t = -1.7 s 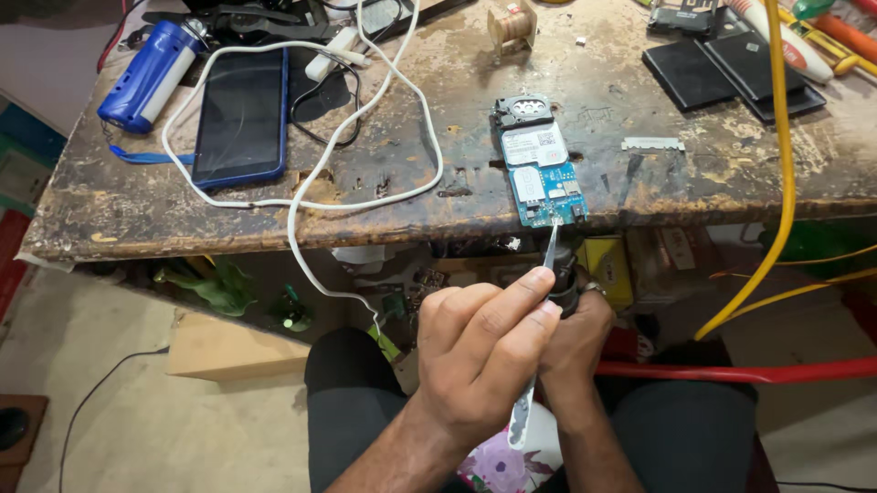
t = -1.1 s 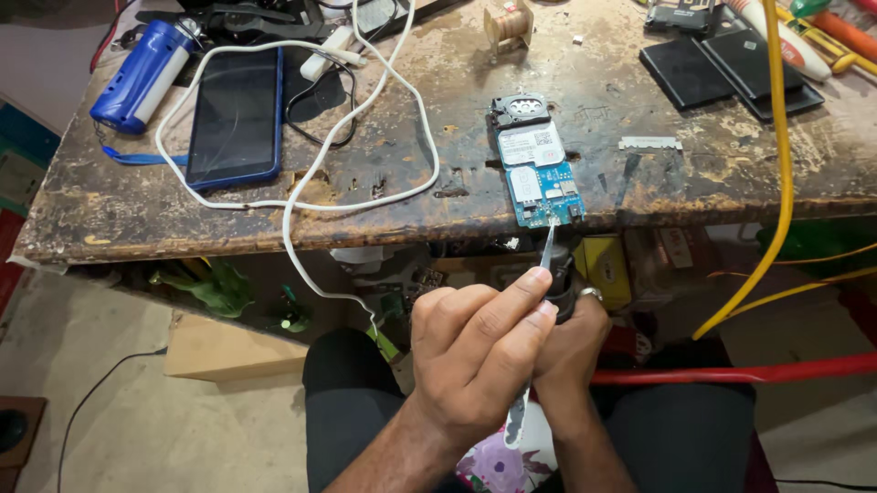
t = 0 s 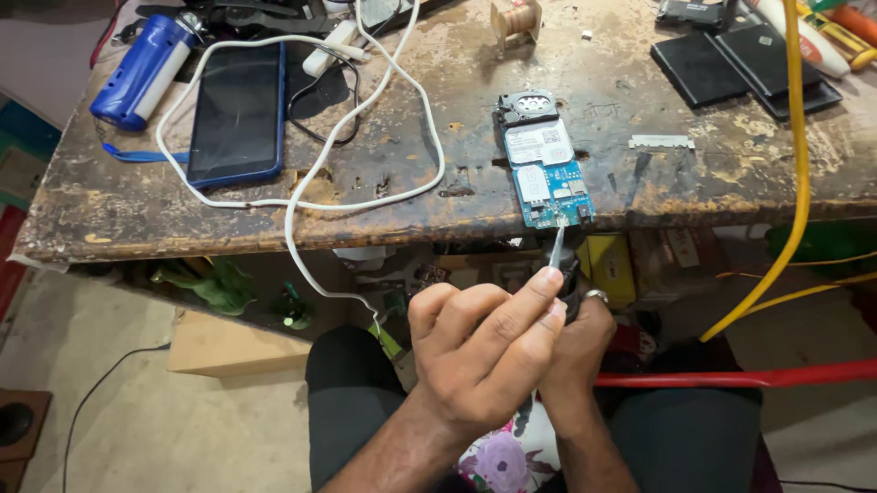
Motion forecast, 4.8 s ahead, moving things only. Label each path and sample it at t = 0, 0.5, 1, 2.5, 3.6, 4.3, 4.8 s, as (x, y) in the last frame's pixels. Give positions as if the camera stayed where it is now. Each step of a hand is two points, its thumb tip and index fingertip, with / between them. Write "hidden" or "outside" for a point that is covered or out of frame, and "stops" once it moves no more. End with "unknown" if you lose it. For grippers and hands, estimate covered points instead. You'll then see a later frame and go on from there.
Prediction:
metal tweezers: (544, 329) (544, 328) (540, 330) (488, 309) (468, 293) (449, 291) (450, 290)
hot air gun with red hose: (567, 293) (568, 293) (570, 294) outside outside outside outside
left hand: (553, 318)/(551, 310) (554, 320)/(551, 309) (554, 321)/(548, 311) (505, 291)/(493, 292) (483, 285)/(465, 290) (464, 275)/(450, 276) (467, 277)/(451, 274)
right hand: (537, 290)/(551, 313) (539, 290)/(553, 311) (537, 290)/(551, 310) outside outside outside (684, 179)/(756, 122)

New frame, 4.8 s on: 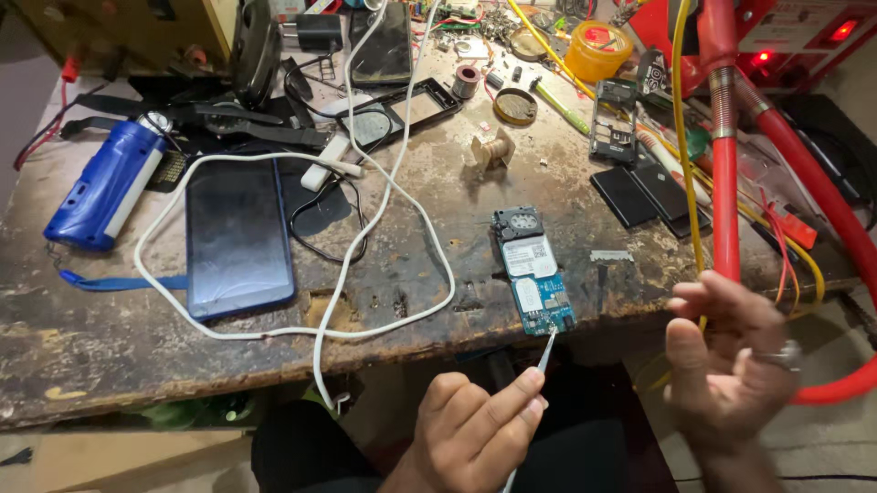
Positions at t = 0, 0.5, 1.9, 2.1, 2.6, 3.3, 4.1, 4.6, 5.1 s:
blue phone circuit board: (533, 271) (533, 271) (533, 271) (533, 271) (533, 271) (533, 271) (531, 257) (508, 245) (430, 245)
metal tweezers: (528, 418) (528, 395) (531, 394) (530, 393) (531, 405) (696, 237) (608, 213) stops
left hand: (538, 404)/(528, 405) (536, 398)/(526, 398) (540, 401)/(530, 401) (538, 401)/(530, 398) (526, 417)/(521, 424) (573, 296)/(563, 233) (517, 290)/(486, 243) (531, 262)/(479, 209) (437, 195)/(426, 183)
right hand: (680, 321)/(715, 283) (604, 311)/(623, 267) (605, 310)/(626, 268) (605, 311)/(628, 270) (628, 319)/(666, 281) (676, 248)/(683, 238) (522, 280)/(569, 200) (528, 271)/(570, 170) (593, 219)/(617, 191)

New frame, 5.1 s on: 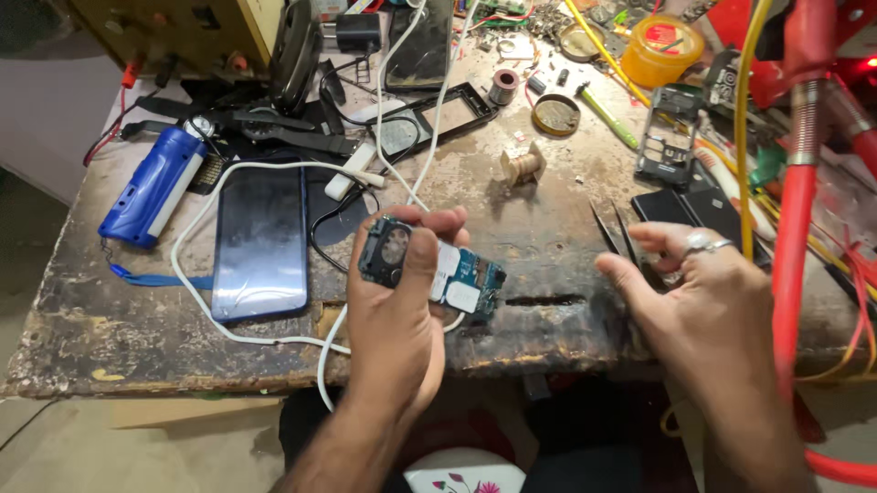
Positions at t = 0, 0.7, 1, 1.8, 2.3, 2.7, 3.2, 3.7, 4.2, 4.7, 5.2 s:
blue phone circuit board: (433, 268) (451, 244) (460, 263) (439, 264) (443, 265) (446, 261) (442, 260) (443, 286) stops
metal tweezers: (628, 260) (656, 223) (639, 263) (664, 297) (641, 290) (635, 304) (639, 287) (642, 276) (608, 296) (607, 289) (600, 277)
left hand: (423, 237)/(419, 217) (469, 247)/(437, 199) (485, 272)/(453, 217) (451, 262)/(431, 206) (441, 265)/(429, 203) (445, 259)/(430, 200) (450, 264)/(435, 207) (471, 291)/(433, 228) (464, 298)/(425, 229) stops
right hand: (606, 260)/(639, 231) (656, 226)/(702, 175) (671, 231)/(658, 206) (612, 288)/(614, 258) (599, 294)/(604, 264) (578, 297)/(596, 284) (582, 280)/(600, 266) (583, 282)/(599, 260) (547, 302)/(558, 274) (545, 288)/(557, 267) (546, 276)/(558, 259)

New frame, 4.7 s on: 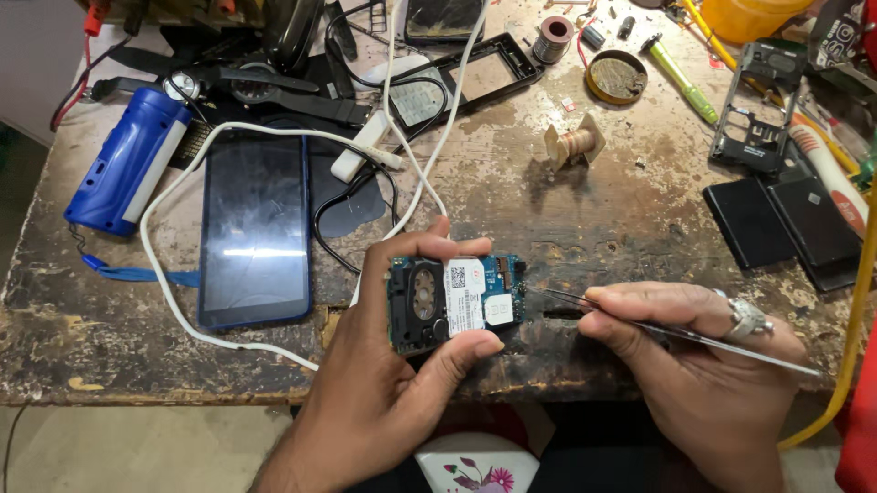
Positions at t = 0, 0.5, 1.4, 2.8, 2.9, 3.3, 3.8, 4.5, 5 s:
blue phone circuit board: (458, 299) (457, 302) (457, 302) (456, 305) (457, 306) (454, 297) (475, 232) (579, 245) (575, 271)
metal tweezers: (680, 333) (670, 315) (679, 305) (685, 324) (694, 324) (712, 319) (748, 305) (779, 267) (695, 264)
left hand: (491, 339)/(445, 249) (491, 344)/(445, 250) (491, 347)/(445, 253) (494, 349)/(445, 256) (494, 349)/(444, 257) (485, 337)/(441, 248) (481, 201)/(477, 175) (614, 225)/(614, 199) (621, 209)/(623, 178)
right hand: (593, 316)/(611, 292) (595, 302)/(612, 281) (606, 305)/(628, 280) (608, 316)/(628, 295) (615, 314)/(637, 295) (641, 309)/(668, 293) (683, 292)/(703, 293) (774, 273)/(787, 248) (606, 314)/(668, 238)

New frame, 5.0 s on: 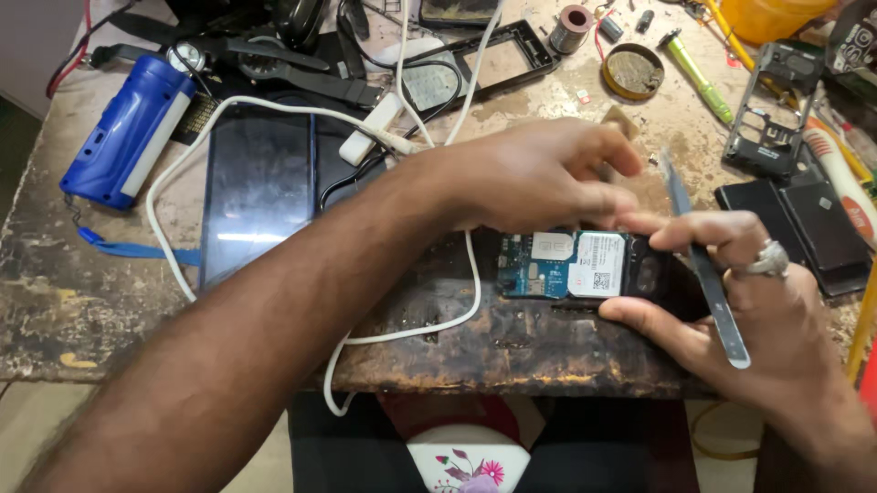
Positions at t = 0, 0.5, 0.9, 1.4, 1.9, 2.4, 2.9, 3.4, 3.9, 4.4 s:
blue phone circuit board: (582, 266) (620, 237) (607, 226) (603, 228) (604, 228) (596, 217) stops
metal tweezers: (704, 263) (753, 251) (734, 247) (727, 248) (736, 247) (758, 230) (747, 238) (679, 255) stops
left hand: (634, 204)/(635, 173) (531, 266)/(572, 141) (547, 263)/(564, 179) (545, 262)/(559, 179) stops
right hand: (611, 310)/(678, 235) (638, 289)/(703, 221) (630, 281)/(695, 209) (627, 278)/(690, 208) (630, 281)/(696, 207) (694, 248)/(710, 221) (755, 256)/(752, 238) (702, 264)/(712, 254) (698, 264)/(711, 261) (680, 263)/(701, 260)

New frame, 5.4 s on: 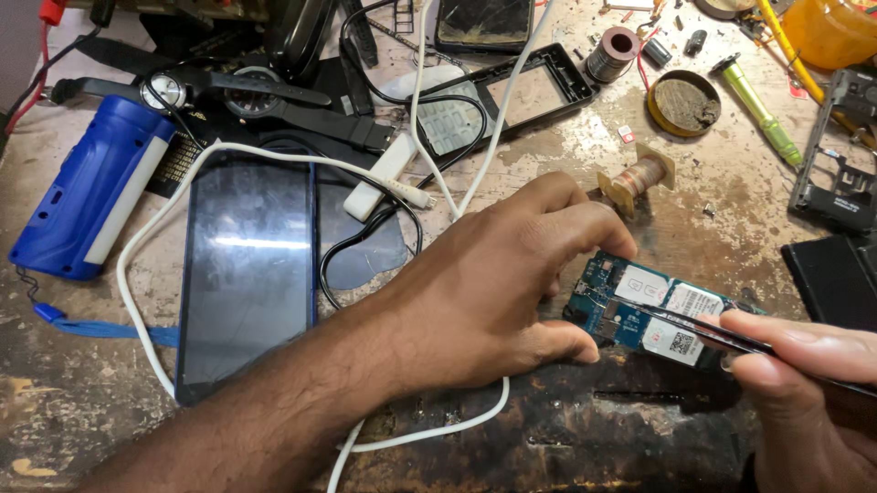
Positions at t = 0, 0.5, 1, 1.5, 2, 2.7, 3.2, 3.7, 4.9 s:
metal tweezers: (748, 345) (748, 340) (747, 349) (740, 349) (739, 347) (802, 336) (781, 339) (775, 347) (750, 367)
right hand: (758, 354)/(780, 357) (778, 361)/(795, 348) (741, 357)/(775, 353) (741, 360)/(766, 362) (741, 358)/(770, 361) (826, 330)/(742, 293) (765, 325)/(761, 305) (761, 350)/(802, 336) (688, 330)/(732, 327)

